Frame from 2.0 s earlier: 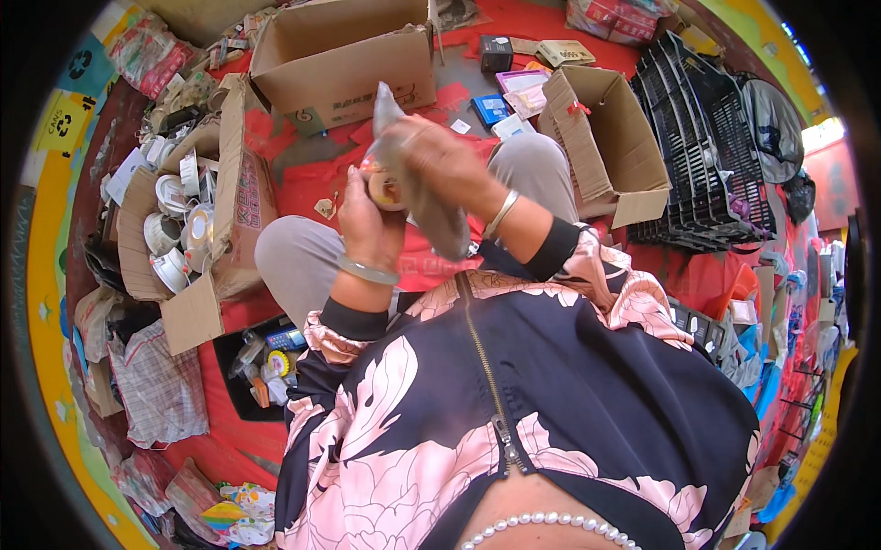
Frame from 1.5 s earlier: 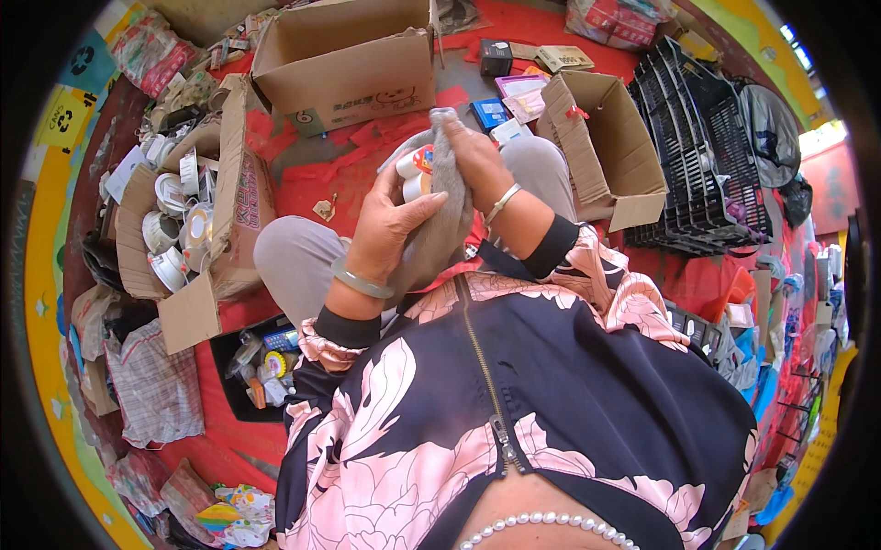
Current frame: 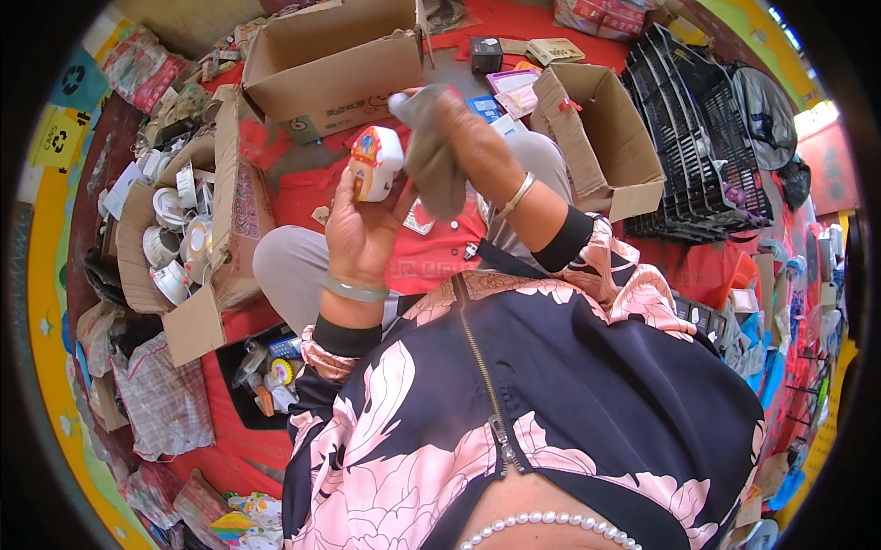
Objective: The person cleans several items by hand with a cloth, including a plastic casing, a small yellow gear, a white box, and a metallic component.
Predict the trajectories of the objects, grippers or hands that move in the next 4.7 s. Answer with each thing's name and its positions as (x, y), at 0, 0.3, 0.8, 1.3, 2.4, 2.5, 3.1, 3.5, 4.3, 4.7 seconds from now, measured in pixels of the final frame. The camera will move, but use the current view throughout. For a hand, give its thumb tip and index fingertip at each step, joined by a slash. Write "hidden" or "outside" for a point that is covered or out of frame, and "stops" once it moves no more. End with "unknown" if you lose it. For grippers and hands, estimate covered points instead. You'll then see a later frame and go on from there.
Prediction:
grey sock cloth: (432, 154) (448, 187) (466, 170) (433, 208) (358, 163) (362, 168) (460, 160) (369, 164) (387, 244) (353, 201)
white plug-in night light: (376, 162) (417, 168) (413, 179) (379, 185) (352, 209) (352, 205) (357, 185) (338, 198) (337, 177) (321, 168)
left hand: (347, 170)/(372, 153) (385, 173)/(401, 153) (427, 207)/(394, 139) (429, 200)/(370, 150) (321, 176)/(364, 156) (326, 176)/(368, 157) (313, 175)/(365, 148) (307, 191)/(336, 163) (295, 180)/(333, 167) (297, 187)/(318, 152)
right hand: (439, 102)/(412, 102) (417, 124)/(413, 124) (472, 82)/(449, 105) (394, 158)/(399, 155) (372, 209)/(346, 187) (375, 205)/(352, 181) (428, 109)/(429, 93) (374, 210)/(351, 181) (383, 222)/(368, 209) (362, 193)/(352, 169)

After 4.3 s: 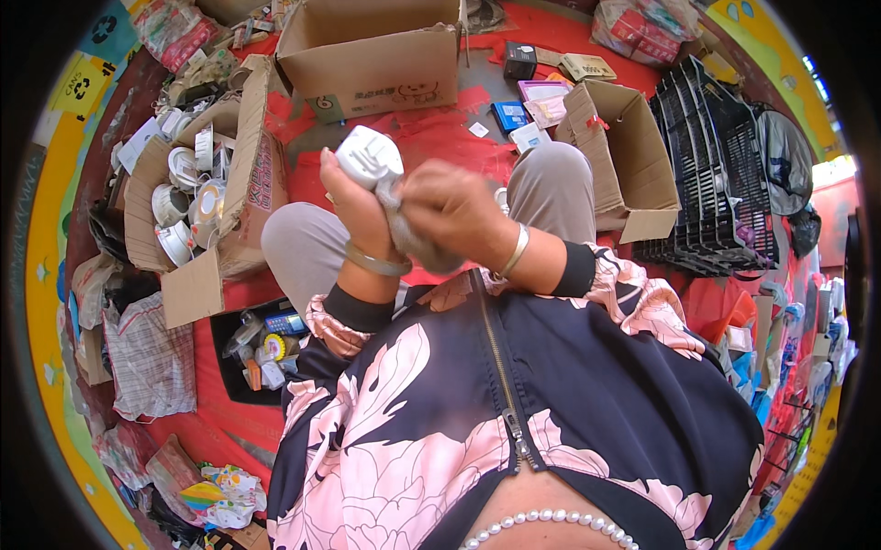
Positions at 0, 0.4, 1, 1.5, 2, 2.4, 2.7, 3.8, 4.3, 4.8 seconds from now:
grey sock cloth: (410, 231) (384, 183) (430, 161) (387, 222) (466, 180) (403, 182) (410, 241) (480, 198) (490, 190) (508, 170)
white plug-in night light: (368, 157) (353, 145) (366, 163) (373, 155) (365, 167) (366, 169) (357, 159) (275, 398) hidden hidden
shiny metallic bottle: hidden hidden hidden hidden hidden hidden hidden (284, 270) (287, 257) (290, 244)
left hand: (324, 154)/(365, 146) (327, 160)/(352, 130) (322, 153)/(364, 121) (330, 151)/(378, 140) (317, 160)/(367, 129) (323, 160)/(368, 134) (302, 161)/(344, 133) (286, 396)/(267, 401) (205, 360)/(210, 351) (283, 224)/(286, 228)
right hand: (409, 208)/(396, 193) (394, 175)/(389, 150) (432, 128)/(418, 107) (396, 213)/(385, 193) (458, 129)/(454, 112) (402, 175)/(399, 158) (399, 213)/(388, 201) (469, 153)/(461, 150) (487, 131)/(477, 128) (508, 117)/(500, 113)

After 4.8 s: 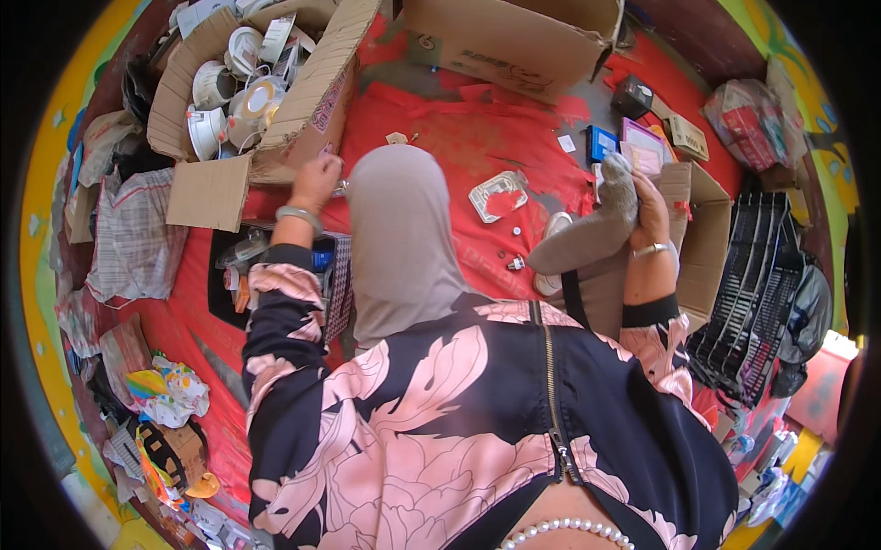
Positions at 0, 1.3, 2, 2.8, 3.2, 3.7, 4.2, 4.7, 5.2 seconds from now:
grey sock cloth: (599, 224) (576, 216) (598, 183) (536, 289) (547, 256) (582, 235) (567, 231) (578, 276) (547, 290)
shiny metallic bottle: (339, 187) (356, 119) (441, 176) (573, 264) (565, 197) (523, 224) (541, 290) (551, 257) (546, 267)
left hand: (338, 160)/(339, 164) (359, 139)/(341, 112) (401, 172)/(407, 136) (557, 284)/(557, 200) (552, 223)/(529, 152) (493, 200)/(523, 182) (517, 231)/(559, 257) (554, 301)/(562, 227) (547, 316)/(548, 220)
right hand: (628, 175)/(620, 165) (595, 170)/(589, 163) (647, 153)/(638, 122) (575, 170)/(536, 173) (577, 188)/(566, 157) (655, 167)/(613, 151) (574, 238)/(555, 225) (604, 191)/(575, 201) (578, 194)/(531, 202)

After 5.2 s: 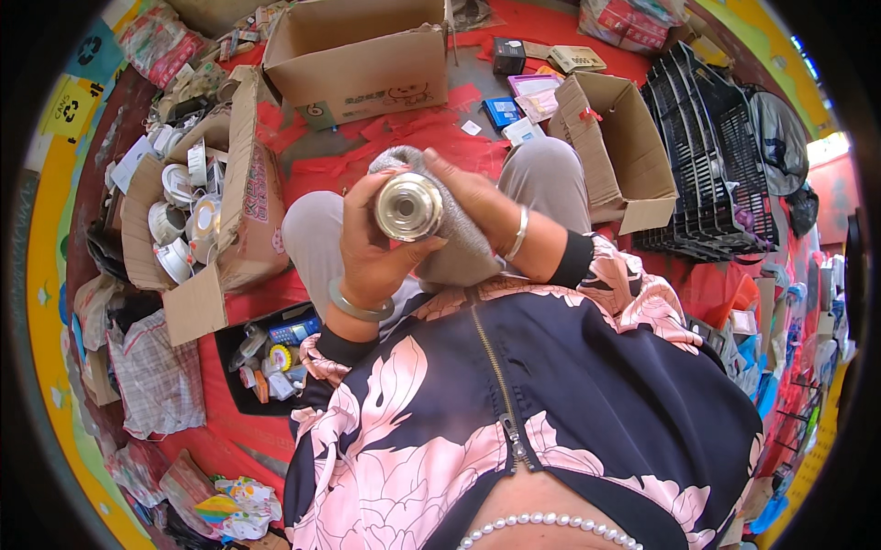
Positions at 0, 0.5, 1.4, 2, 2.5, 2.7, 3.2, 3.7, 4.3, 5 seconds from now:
grey sock cloth: (458, 236) (471, 214) (405, 183) (459, 198) (479, 203) (502, 170) (542, 129) (539, 125) (533, 128) (404, 155)
shiny metallic bottle: (409, 208) (418, 201) (384, 190) (297, 367) (315, 346) (305, 339) hidden hidden hidden hidden
white router box: (431, 201) (431, 201) (431, 201) (431, 201) (431, 201) (431, 201) (431, 201) (432, 203) (431, 146) (355, 162)
small clear-wrapped part: hidden hidden hidden hidden hidden hidden (443, 171) (431, 146) (413, 112) (370, 132)
left hand: (444, 248)/(386, 173) (429, 222)/(396, 178) (352, 204)/(375, 184) (288, 367)/(302, 366) (318, 343)/(313, 345) (224, 303)/(226, 305) (420, 175)/(402, 162) (459, 209)/(447, 175) (411, 135)/(417, 126) (336, 173)/(373, 149)
right hand: (430, 147)/(405, 178) (433, 140)/(433, 162) (403, 151)/(385, 160) (451, 132)/(440, 156) (479, 142)/(466, 162) (516, 110)/(494, 126) (570, 87)/(542, 91) (575, 93)/(536, 99) (556, 97)/(528, 97) (365, 255)/(333, 224)

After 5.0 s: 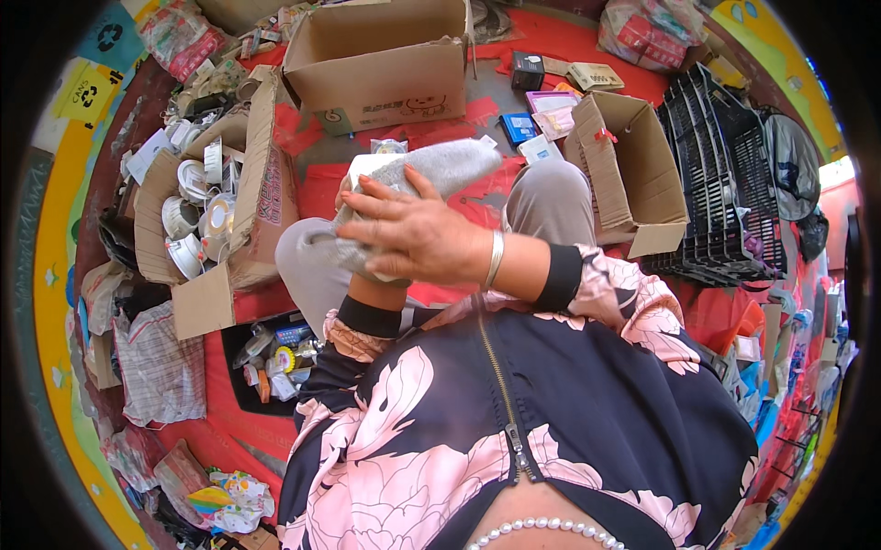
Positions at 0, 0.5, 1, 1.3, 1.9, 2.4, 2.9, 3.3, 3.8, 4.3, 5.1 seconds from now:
grey sock cloth: (420, 172) (370, 173) (419, 181) (402, 175) (383, 147) (387, 242) (395, 206) (416, 227) (416, 198) (476, 261) (464, 256)
white router box: (372, 175) (428, 245) (395, 182) (381, 214) (391, 225) (378, 197) (368, 203) (360, 196) (385, 194) (426, 194) (433, 178)
small clear-wrapped part: (388, 147) (394, 147) (399, 146) (377, 152) (367, 143) (357, 135) (358, 141) (346, 150) (333, 162) (327, 158) (250, 246)
left hand: (352, 184)/(390, 162) (369, 192)/(409, 166) (353, 193)/(399, 168) (336, 197)/(382, 168) (320, 178)/(375, 142) (315, 176)/(368, 148) (316, 176)/(364, 147) (300, 171)/(334, 141) (346, 169)/(358, 160) (329, 168)/(314, 152) (251, 246)/(245, 226)
right hand: (376, 268)/(347, 235) (396, 185)/(382, 153) (402, 274)/(372, 268) (397, 244)/(364, 238) (398, 162)/(388, 135) (399, 277)/(393, 265) (408, 236)/(399, 221) (442, 224)/(430, 209) (420, 241)/(416, 178) (480, 196)/(452, 182) (485, 176)/(460, 172)

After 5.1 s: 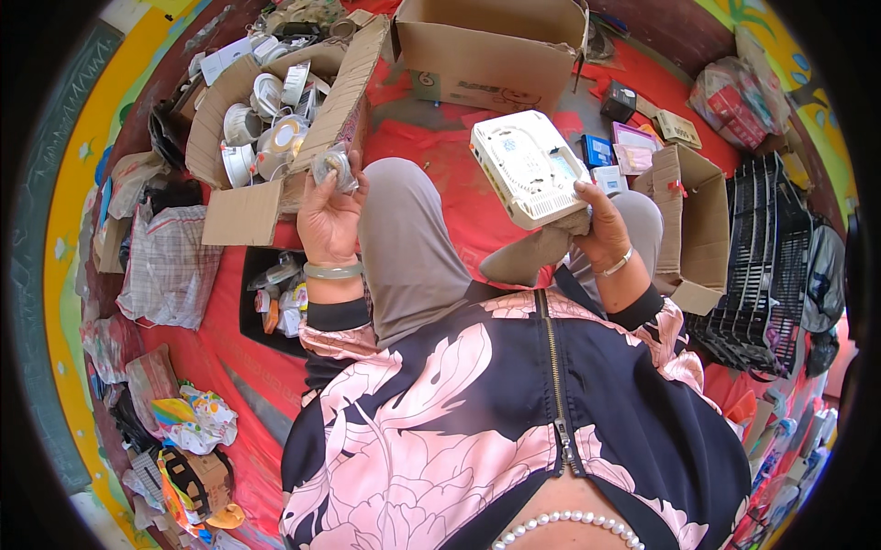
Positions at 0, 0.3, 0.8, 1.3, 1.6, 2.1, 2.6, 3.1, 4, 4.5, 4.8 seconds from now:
grey sock cloth: (534, 250) (535, 248) (534, 242) (538, 244) (526, 247) (529, 261) (601, 118) (480, 163) (494, 173) (574, 141) (506, 120)
white router box: (530, 168) (531, 165) (535, 161) (544, 158) (522, 161) (493, 171) (489, 186) (477, 157) (451, 157) (460, 174) (492, 199)
small clear-wrapped part: (333, 169) (329, 192) (314, 229) (326, 291) hidden hidden hidden hidden hidden hidden hidden
left hand: (328, 171)/(326, 150) (309, 170)/(320, 169) (316, 226)/(306, 208) (312, 288)/(317, 281) (300, 221)/(300, 214) (417, 145)/(481, 127) (434, 150)/(493, 142) (471, 176)/(495, 145) (420, 150)/(457, 143) (395, 146)/(459, 120) (437, 156)/(486, 138)
right hand: (580, 183)/(552, 172) (582, 180)/(554, 168) (583, 174)/(558, 166) (590, 172)/(566, 166) (573, 177)/(545, 169) (549, 201)/(514, 204) (608, 129)/(591, 114) (479, 179)/(477, 141) (477, 219)/(454, 183) (586, 126)/(585, 110) (507, 144)/(513, 120)

